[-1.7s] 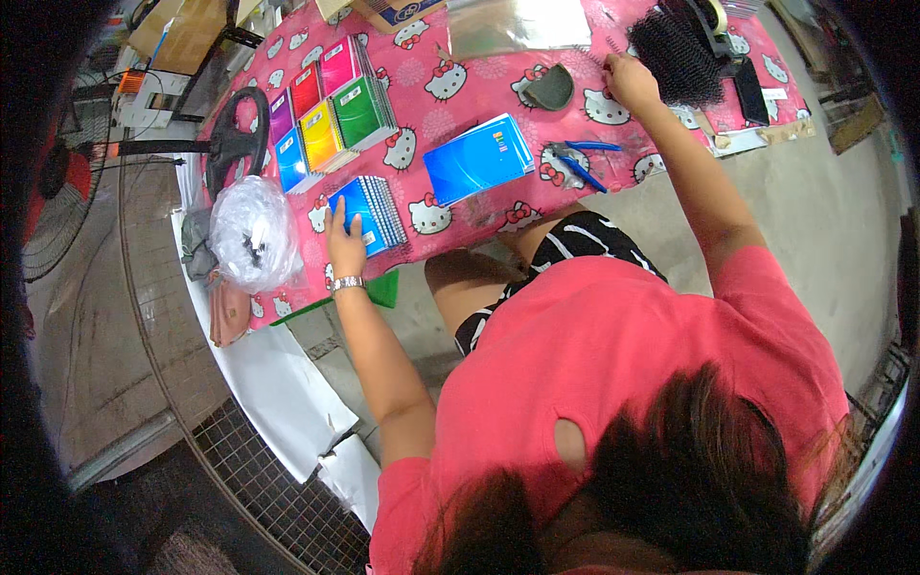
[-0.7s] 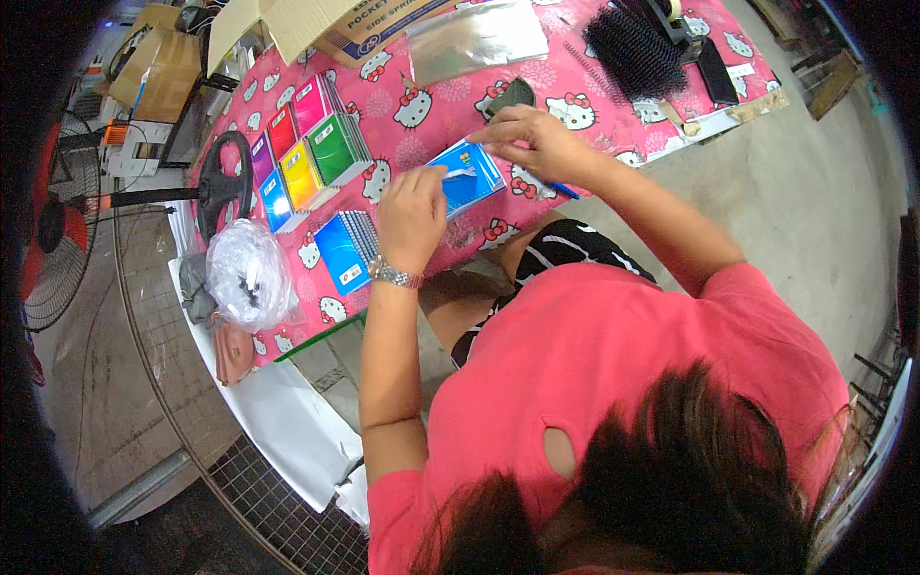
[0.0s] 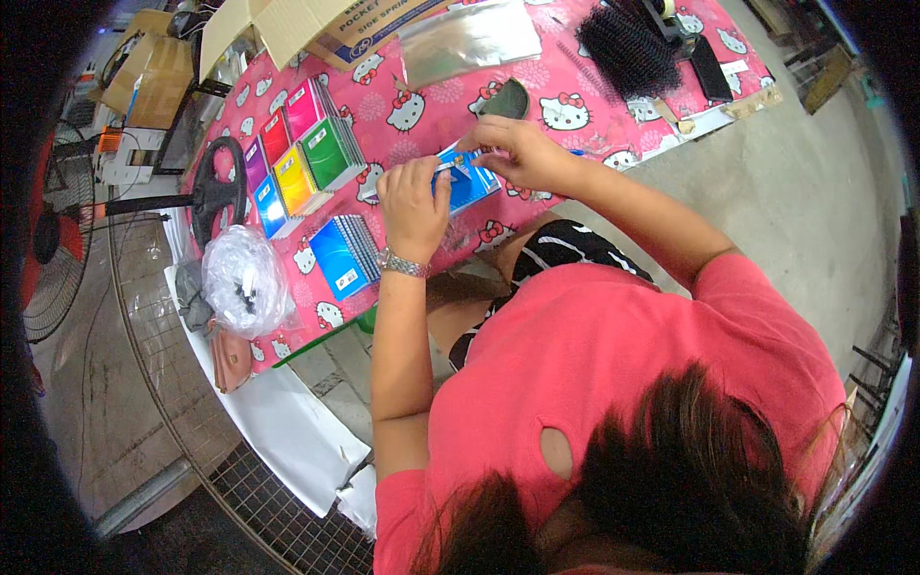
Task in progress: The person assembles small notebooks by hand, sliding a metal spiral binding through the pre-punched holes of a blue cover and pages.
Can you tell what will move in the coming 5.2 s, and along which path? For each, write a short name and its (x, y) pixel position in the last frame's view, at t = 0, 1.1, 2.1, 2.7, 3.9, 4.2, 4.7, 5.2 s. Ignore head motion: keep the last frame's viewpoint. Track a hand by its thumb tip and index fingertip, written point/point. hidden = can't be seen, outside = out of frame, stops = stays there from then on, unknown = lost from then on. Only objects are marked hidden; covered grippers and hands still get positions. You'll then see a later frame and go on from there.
blue notebook: (437, 171) (443, 183) (445, 180) (441, 177) (440, 179) (437, 167) (442, 169) (332, 261)
dark green rubber pad: (505, 101) (471, 154) (466, 146) (441, 151) (492, 127) stops
blue-handled pliers: (578, 154) (578, 154) (578, 154) (578, 154) (485, 181) (428, 225) (431, 224) (543, 169)
black spiral coil: (471, 160) (484, 179) (475, 172) (462, 173) (424, 157) (424, 157) (421, 159) (355, 250)
left hand: (446, 174)/(438, 161) (462, 189)/(442, 174) (460, 183)/(435, 167) (431, 181)/(413, 172) (406, 196)/(396, 189) (404, 199)/(396, 191) (406, 203)/(399, 191) (324, 289)/(314, 286)
right hand: (480, 167)/(465, 154) (476, 160)/(455, 163) (466, 161)/(447, 160) (442, 154)/(424, 161) (495, 197)/(488, 151) (452, 241)/(426, 201) (442, 237)/(426, 208) (551, 170)/(545, 146)

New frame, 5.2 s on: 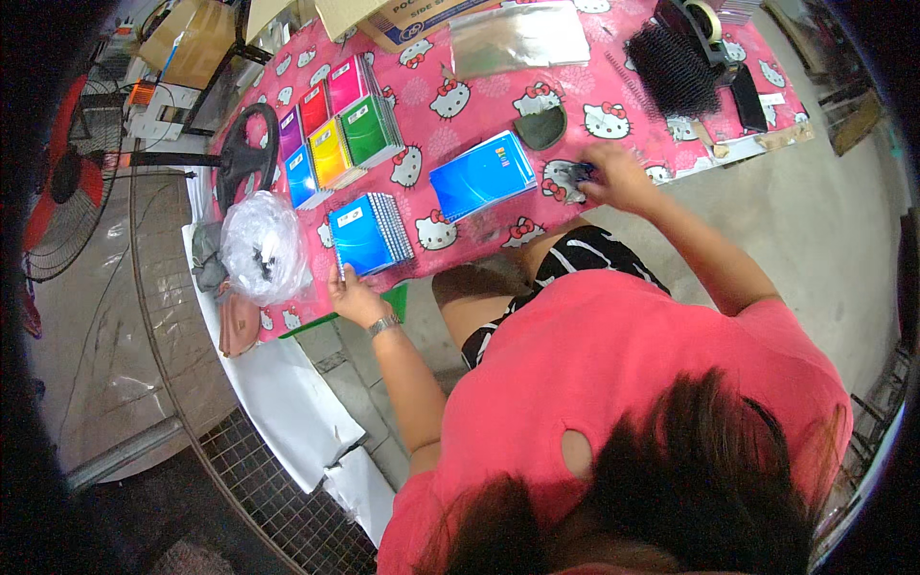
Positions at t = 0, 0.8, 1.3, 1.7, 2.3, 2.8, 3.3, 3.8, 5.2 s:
dark green rubber pad: (540, 128) (540, 128) (540, 128) (540, 128) (540, 128) (540, 128) (540, 128) (532, 128) (577, 118)
black spiral coil: hidden hidden (525, 140) (518, 157) (537, 171) (549, 167) (530, 166) (550, 180) (512, 163)
left hand: (345, 264)/(336, 260) (495, 205)/(487, 188) (477, 175)/(476, 158) (490, 166)/(476, 155) (504, 174)/(497, 158) (499, 174)/(492, 155) (500, 171)/(488, 151) (495, 174)/(484, 164) (504, 175)/(486, 159)
right hand: (586, 175)/(583, 151) (656, 46)/(655, 32) (532, 147)/(512, 134) (523, 165)/(509, 154) (515, 142)/(513, 118) (508, 148)/(520, 163) (518, 164)/(507, 153) (531, 145)/(531, 116) (515, 173)/(518, 156)

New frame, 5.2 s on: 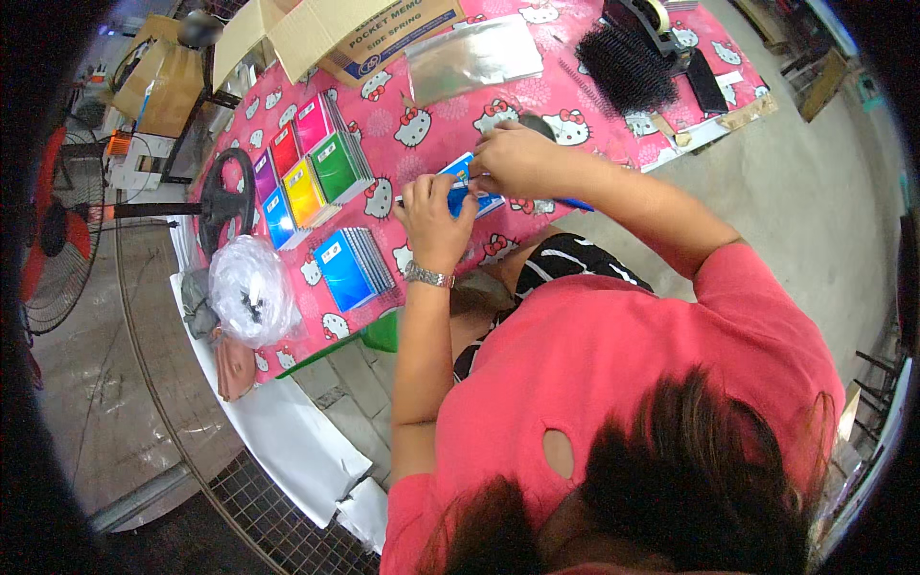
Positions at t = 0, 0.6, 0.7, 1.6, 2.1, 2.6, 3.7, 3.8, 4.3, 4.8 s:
dark green rubber pad: (536, 126) (536, 126) (536, 126) (532, 139) (480, 165) (467, 169) (466, 176) (464, 172) (467, 164) (453, 170)
black spiral coil: (479, 183) (469, 183) (468, 185) (507, 184) (495, 190) (488, 183) (482, 193) stops
left hand: (472, 195)/(453, 182) (466, 193)/(451, 179) (464, 194)/(450, 180) (468, 196)/(451, 184) (464, 200)/(449, 190) (450, 197)/(431, 187) (452, 201)/(432, 189) (454, 200)/(433, 190) stops
right hand: (482, 191)/(483, 174) (474, 187)/(471, 172) (475, 193)/(469, 175) (526, 156)/(505, 129) (498, 183)/(471, 177) (491, 179)/(468, 178) (486, 179)/(460, 177) (486, 179)/(459, 171) (484, 181)/(465, 177) (467, 178)/(438, 181)

